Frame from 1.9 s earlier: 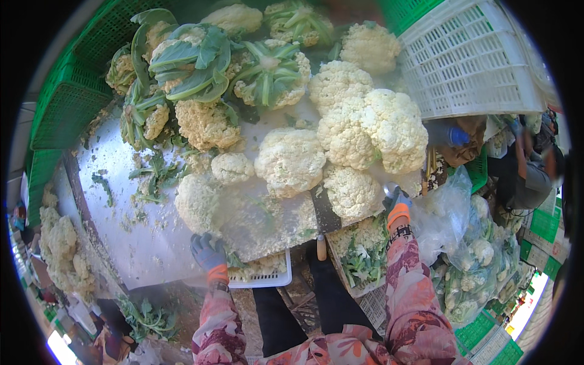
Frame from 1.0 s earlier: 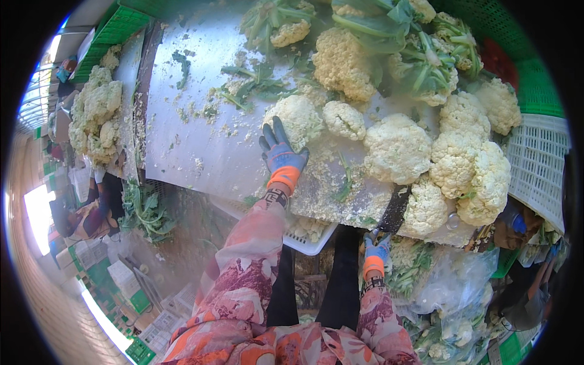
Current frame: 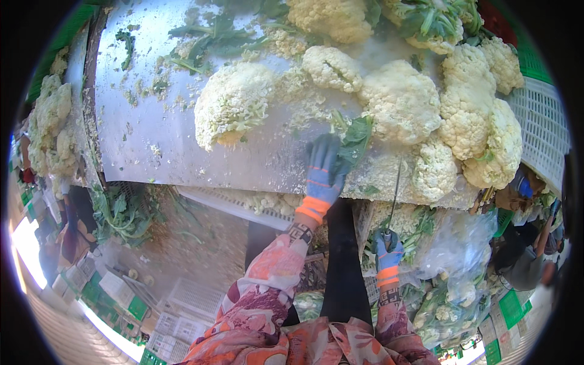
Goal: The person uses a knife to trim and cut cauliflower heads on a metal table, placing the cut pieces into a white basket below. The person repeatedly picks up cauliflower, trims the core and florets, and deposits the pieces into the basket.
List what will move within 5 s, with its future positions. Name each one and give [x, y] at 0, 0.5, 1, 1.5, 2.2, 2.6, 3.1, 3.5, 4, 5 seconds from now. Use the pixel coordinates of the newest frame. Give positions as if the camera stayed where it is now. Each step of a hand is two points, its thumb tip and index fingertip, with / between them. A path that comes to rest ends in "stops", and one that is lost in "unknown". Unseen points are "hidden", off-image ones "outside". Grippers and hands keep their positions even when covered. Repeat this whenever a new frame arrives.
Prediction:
cleaver with wooden handle: [395, 196] [319, 155] [294, 141] [295, 167] [306, 182] [274, 194] [267, 234] [262, 233] [266, 218] [275, 218]
small cauliflower floret: hidden hidden hidden hidden [259, 193] [249, 191] [240, 190] [245, 184] [254, 206] [244, 199]
left hand: [342, 164]/[335, 139] [249, 198]/[244, 188] [298, 215]/[302, 202] [264, 188]/[263, 179] [261, 199]/[252, 184] [252, 199]/[236, 181] [253, 196]/[228, 179] [242, 191]/[229, 180] [262, 213]/[244, 197] [252, 205]/[237, 192]
right hand: [376, 234]/[378, 233] [314, 204]/[310, 204] [311, 191]/[307, 181] [313, 184]/[310, 176] [310, 197]/[307, 183] [300, 218]/[301, 197] [297, 242]/[297, 230] [296, 241]/[299, 231] [287, 230]/[292, 216] [287, 232]/[295, 218]

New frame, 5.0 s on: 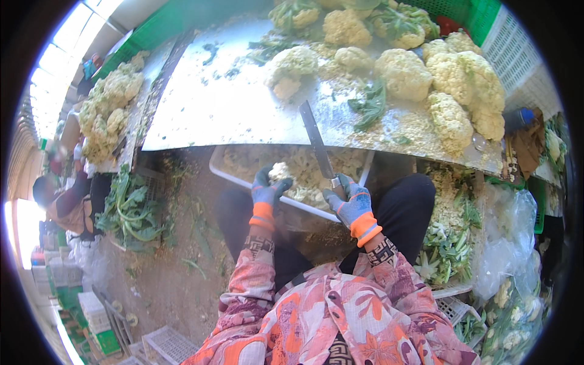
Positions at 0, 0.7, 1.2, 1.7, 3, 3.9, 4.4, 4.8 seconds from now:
cleaver with wooden handle: [317, 144] [485, 166] [493, 164] stops
oblong cauliflower head: [450, 122] [450, 122] [450, 122] [450, 122] [448, 119] [428, 88] stops
green cauliflower leaf: [369, 106] [361, 100] [330, 82] [433, 115] hidden hidden hidden hidden
left hand: [286, 180]/[274, 166] [363, 120]/[354, 109] [330, 77]/[325, 71] [400, 93]/[416, 96] [383, 144]/[358, 110] [342, 92]/[324, 74] [370, 88]/[353, 74] [417, 116]/[411, 103]
right hand: [325, 193]/[335, 178] [468, 201]/[483, 199] [483, 178]/[487, 176] [441, 131]/[451, 110] [422, 136]/[456, 128] [349, 146]/[346, 124] [351, 134]/[354, 115] [391, 147]/[397, 132]

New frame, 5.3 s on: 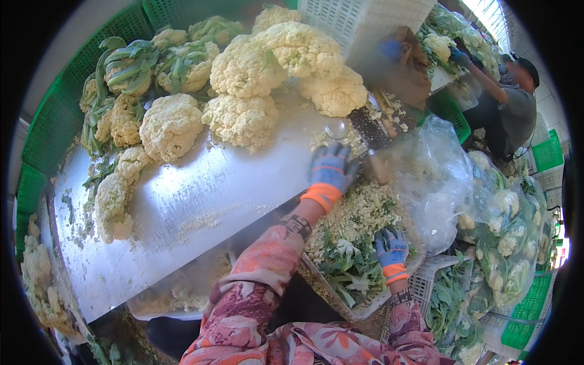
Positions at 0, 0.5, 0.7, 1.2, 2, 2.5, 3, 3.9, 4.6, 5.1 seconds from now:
small curved knife: [375, 108] [375, 108] [375, 108] [335, 122] [223, 175] [204, 183] [206, 187] [185, 175] [195, 173] [234, 167]
partly cut cauliflower head: [113, 207] [113, 207] [113, 207] [113, 207] [113, 207] [119, 208] [139, 217] [133, 220] [129, 222] [120, 198]
left hand: [356, 167]/[348, 147] [347, 210]/[353, 186] [308, 196]/[308, 172] [242, 235]/[238, 218] [130, 213]/[96, 213] [130, 223]/[106, 216] [158, 240]/[144, 219] [156, 241]/[136, 219] [158, 239]/[136, 218] [123, 208]/[111, 200]
right hand: [376, 237]/[382, 228] [384, 126]/[394, 123] [381, 120]/[386, 116] [388, 124]/[396, 124] [223, 207]/[222, 194] [208, 211]/[203, 200] [211, 209]/[208, 198] [197, 191]/[188, 173] [198, 191]/[200, 178] [251, 161]/[258, 139]

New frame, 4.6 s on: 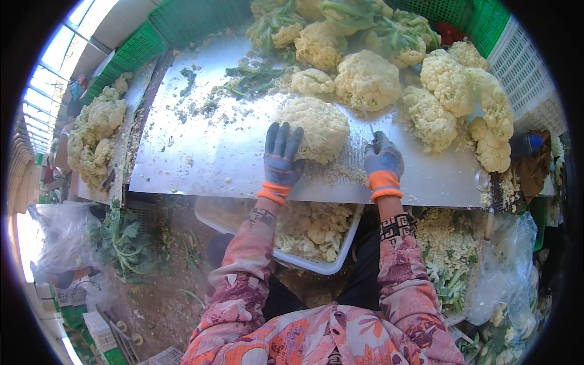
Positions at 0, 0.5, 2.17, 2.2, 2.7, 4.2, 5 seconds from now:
cleaver with wooden handle: [496, 193] [496, 193] [317, 128] [302, 119] [308, 142] [409, 114] [440, 112]
small curved knife: [373, 133] [401, 152] hidden hidden [416, 165] stops
partly cut cauliflower head: [313, 129] [306, 103] [300, 118] [294, 119] [232, 100] stops
left hand: [299, 162]/[301, 129] [283, 112]/[273, 98] [284, 142]/[275, 140] [282, 143]/[274, 141] [269, 145]/[253, 140] [347, 139]/[344, 125] [391, 108]/[386, 84]
right hand: [368, 149]/[373, 140] [417, 157]/[430, 144] [356, 173]/[357, 145] [345, 167]/[345, 141] [336, 167]/[335, 156] [395, 151]/[400, 139] [402, 169]/[414, 152]

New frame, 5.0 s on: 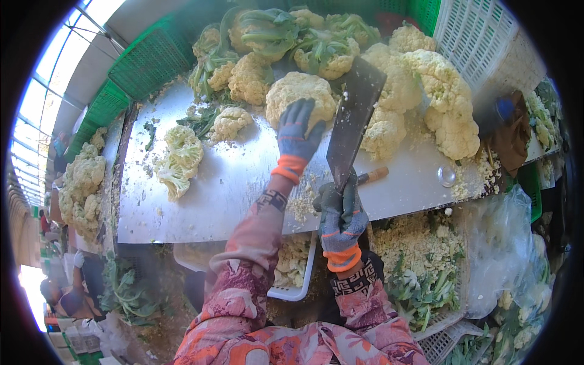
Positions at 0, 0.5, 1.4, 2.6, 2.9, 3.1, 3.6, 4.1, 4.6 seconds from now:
cleaver with wooden handle: [353, 123] [337, 145] [320, 168] [331, 181] [316, 174] [303, 158] [265, 181] [270, 135] [354, 150]
large round cauliflower head: [300, 100] [306, 110] [302, 111] [277, 151] [275, 151] [279, 150] [292, 141] [285, 144] [288, 148]
left hand: [324, 126]/[312, 103] [316, 86]/[292, 69] [313, 119]/[307, 109] [242, 181]/[238, 175] [267, 166]/[248, 158] [272, 167]/[252, 158] [264, 161]/[266, 156] [278, 170]/[257, 157] [274, 169]/[248, 157]
right hand: [331, 195]/[342, 172] [332, 187]/[339, 172] [320, 184]/[320, 180] [332, 216]/[338, 199] [323, 219]/[330, 197] [317, 209]/[322, 184] [312, 214]/[297, 190] [301, 166]/[293, 148] [358, 183]/[359, 173]

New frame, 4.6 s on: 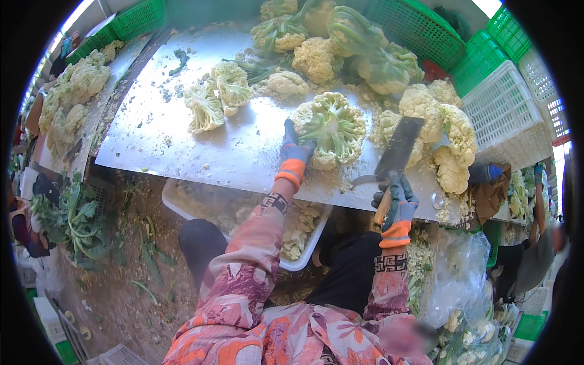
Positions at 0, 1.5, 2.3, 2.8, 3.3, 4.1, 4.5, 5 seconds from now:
cleaver with wooden handle: [398, 152] [362, 149] [367, 125] [371, 131] [364, 131] [353, 130] [351, 130] [345, 129]
large round cauliflower head: [329, 130] [334, 126] [336, 122] [334, 120] [303, 104] [244, 86] [269, 90] [267, 96]
cauliflower wedge with green stalks: hidden [334, 132] [334, 132] [334, 132] [334, 132] [334, 132] [334, 132] [285, 134]
left hand: [312, 142]/[289, 121] [331, 122]/[320, 102] [341, 131]/[337, 106] [338, 128]/[336, 105] [305, 98]/[302, 87] [247, 86]/[239, 70] [266, 95]/[260, 83] [300, 157]/[310, 141]
right hand: [394, 177]/[393, 171] [361, 189]/[363, 180] [368, 153]/[374, 144] [371, 152]/[371, 150] [360, 155]/[358, 150] [352, 151]/[351, 148] [350, 152]/[349, 148] [344, 152]/[345, 149]

